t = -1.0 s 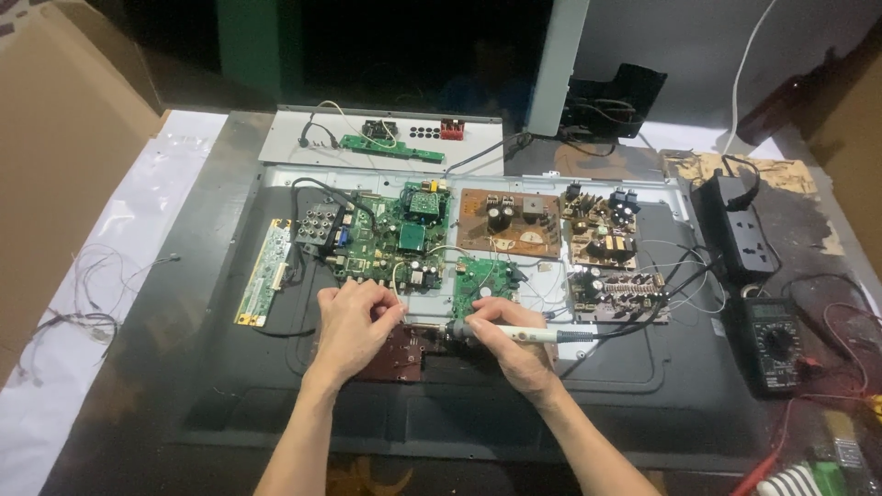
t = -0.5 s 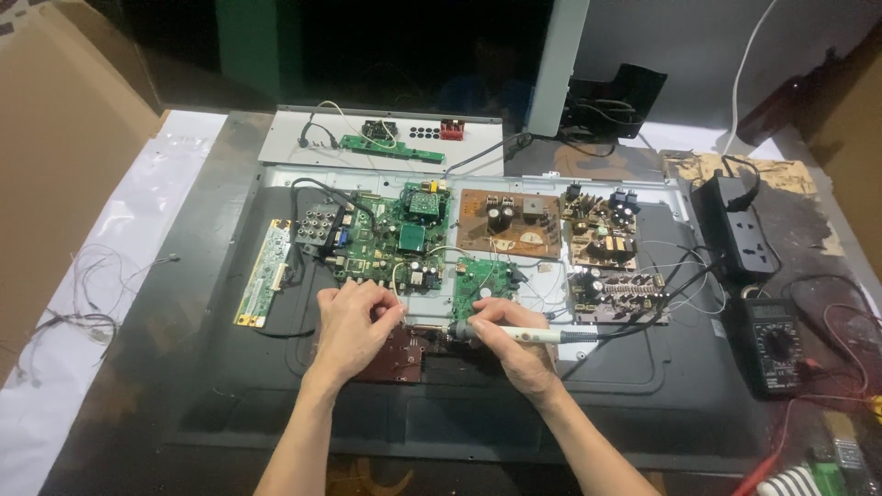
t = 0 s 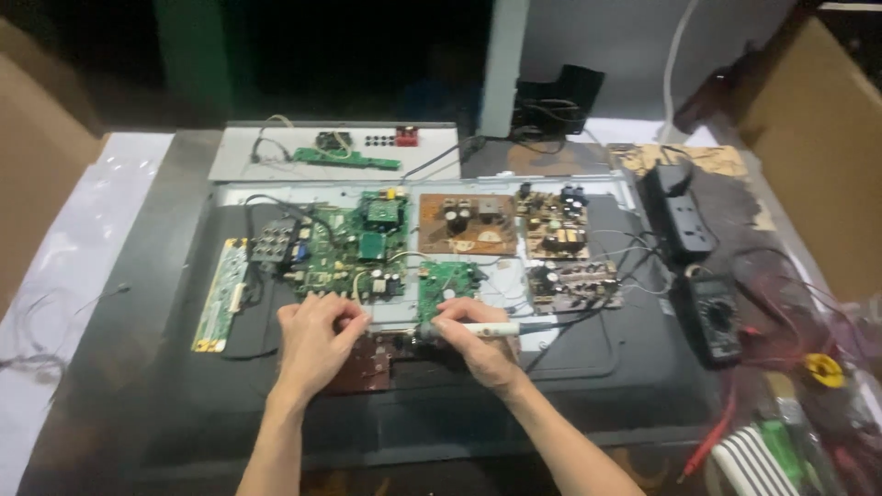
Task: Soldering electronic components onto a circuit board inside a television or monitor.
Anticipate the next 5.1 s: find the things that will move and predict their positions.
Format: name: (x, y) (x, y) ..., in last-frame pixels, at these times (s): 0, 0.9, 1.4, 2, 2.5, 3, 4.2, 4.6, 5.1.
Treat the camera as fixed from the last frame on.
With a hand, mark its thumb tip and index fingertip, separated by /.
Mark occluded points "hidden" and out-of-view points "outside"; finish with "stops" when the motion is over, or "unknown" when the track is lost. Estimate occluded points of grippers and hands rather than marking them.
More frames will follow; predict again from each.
white and grey soldering iron: (466, 329) (634, 333) (633, 329) (620, 340) (603, 334) (604, 336) (685, 270) (649, 283) (653, 295)
left hand: (370, 321)/(362, 325) (503, 319)/(497, 315) (525, 304)/(521, 301) (490, 310)/(497, 299) (496, 335)/(485, 328) stops
right hand: (435, 321)/(438, 324) (625, 315)/(616, 319) (630, 307)/(612, 314) (620, 316)/(598, 327) (597, 312)/(579, 323) (595, 312)/(578, 324) (719, 276)/(683, 268) (693, 295)/(661, 282) (690, 334)/(698, 319)

